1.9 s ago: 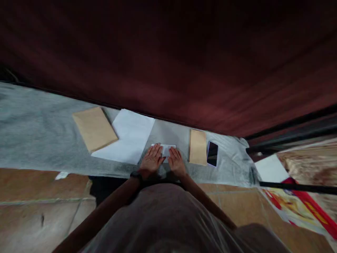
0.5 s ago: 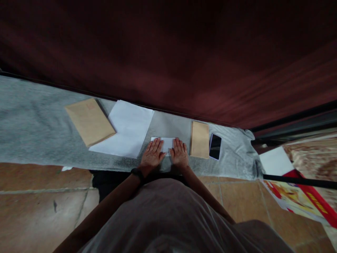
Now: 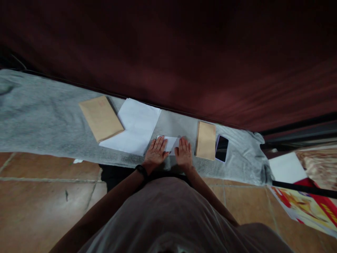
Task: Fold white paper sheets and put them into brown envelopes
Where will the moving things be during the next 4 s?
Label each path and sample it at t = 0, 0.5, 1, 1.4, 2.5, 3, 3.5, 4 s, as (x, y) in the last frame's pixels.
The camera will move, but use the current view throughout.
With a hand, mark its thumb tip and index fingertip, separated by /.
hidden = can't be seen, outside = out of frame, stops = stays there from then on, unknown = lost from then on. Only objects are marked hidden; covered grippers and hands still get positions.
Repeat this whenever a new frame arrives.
left hand: (168, 152)/(167, 141) (168, 153)/(167, 141) (167, 153)/(164, 140) (173, 156)/(176, 146) (168, 156)/(171, 146) (169, 158)/(171, 148) (169, 170)/(169, 161) (169, 168)/(171, 158)
right hand: (176, 149)/(179, 140) (173, 153)/(176, 143) (177, 154)/(180, 144) (177, 153)/(180, 144) (172, 152)/(176, 143) (175, 150)/(175, 140) (162, 157)/(156, 151) (163, 148)/(158, 141)

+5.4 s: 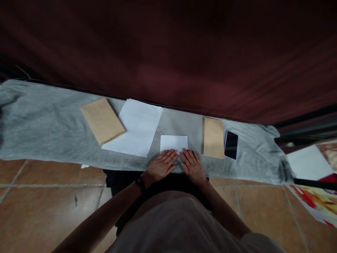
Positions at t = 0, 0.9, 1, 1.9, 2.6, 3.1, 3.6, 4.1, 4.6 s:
left hand: (175, 167)/(178, 157) (184, 151)/(188, 143) (182, 149)/(188, 142) (176, 149)/(177, 137) (183, 156)/(184, 144) (176, 154)/(175, 141) (171, 152)/(170, 139) (176, 163)/(178, 151) (176, 163)/(178, 152)
right hand: (182, 164)/(180, 153) (182, 164)/(181, 154) (182, 164)/(181, 154) (182, 164)/(181, 154) (183, 164)/(181, 155) (182, 164)/(181, 154) (182, 163)/(181, 154) (184, 163)/(181, 154) (180, 149)/(177, 142)

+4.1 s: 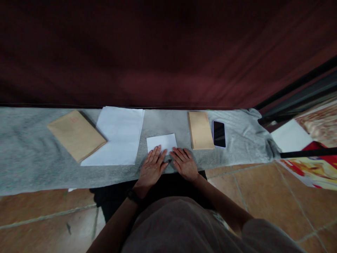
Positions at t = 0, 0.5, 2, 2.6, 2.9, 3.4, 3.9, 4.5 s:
left hand: (166, 164)/(166, 151) (166, 164)/(166, 153) (162, 161)/(164, 151) (162, 159)/(160, 146) (163, 152)/(160, 141) (162, 156)/(158, 143) (159, 156)/(157, 143) (161, 157)/(153, 143)
right hand: (174, 162)/(170, 154) (168, 149)/(165, 142) (170, 159)/(166, 157) (167, 152)/(165, 142) (167, 151)/(165, 142) (167, 151)/(165, 142) (159, 155)/(157, 144) (167, 153)/(168, 141)

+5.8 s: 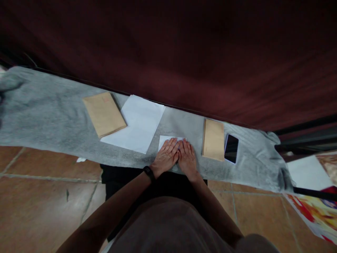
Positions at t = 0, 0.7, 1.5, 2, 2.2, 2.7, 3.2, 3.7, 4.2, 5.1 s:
left hand: (177, 154)/(180, 143) (174, 155)/(173, 141) (174, 155)/(173, 140) (176, 154)/(177, 141) (182, 153)/(186, 144) (184, 151)/(188, 142) (172, 167)/(177, 155) (169, 164)/(173, 151) (170, 155)/(175, 143) (169, 148)/(168, 137)
right hand: (179, 152)/(180, 142) (182, 153)/(184, 143) (185, 156)/(186, 145) (183, 164)/(183, 153) (183, 163)/(183, 153) (184, 165)/(182, 156) (186, 163)/(182, 155) (184, 142)/(180, 140) (185, 156)/(179, 154) (184, 157)/(187, 146)

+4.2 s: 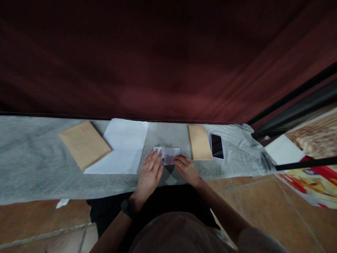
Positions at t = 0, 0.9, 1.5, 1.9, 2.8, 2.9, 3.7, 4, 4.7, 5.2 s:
folded white paper sheet: (166, 156) (166, 159) (165, 157) (170, 150) (167, 159) stops
left hand: (161, 168)/(163, 155) (160, 162)/(156, 151) (157, 158)/(158, 155) (172, 164)/(172, 157) (154, 167)/(153, 159) (157, 165)/(156, 158) (163, 163)/(158, 151) (163, 163)/(159, 152) (172, 169)/(173, 158) (172, 176)/(173, 162)
right hand: (176, 165)/(171, 165) (176, 167)/(177, 155) (173, 169)/(174, 155) (170, 162)/(166, 160) (172, 167)/(172, 156) (172, 167)/(173, 156) (170, 164)/(170, 154) (169, 164)/(170, 154) (176, 165)/(176, 154) (178, 167)/(179, 155)

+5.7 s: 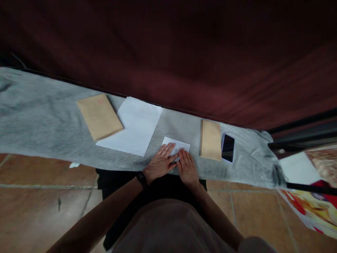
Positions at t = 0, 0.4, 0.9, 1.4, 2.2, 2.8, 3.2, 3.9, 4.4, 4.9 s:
left hand: (176, 164)/(181, 153) (170, 157)/(172, 145) (180, 154)/(183, 145) (168, 154)/(166, 141) (165, 153)/(170, 152) (164, 145)/(164, 137) (164, 145)/(167, 139) (177, 156)/(179, 144) (177, 157)/(174, 143) (173, 155)/(170, 141)
right hand: (179, 163)/(180, 151) (180, 165)/(183, 153) (180, 164)/(183, 153) (180, 164)/(184, 152) (185, 160)/(182, 153) (188, 149)/(188, 148) (188, 150)/(191, 142) (177, 157)/(176, 146) (177, 157)/(180, 145) (181, 158)/(188, 147)

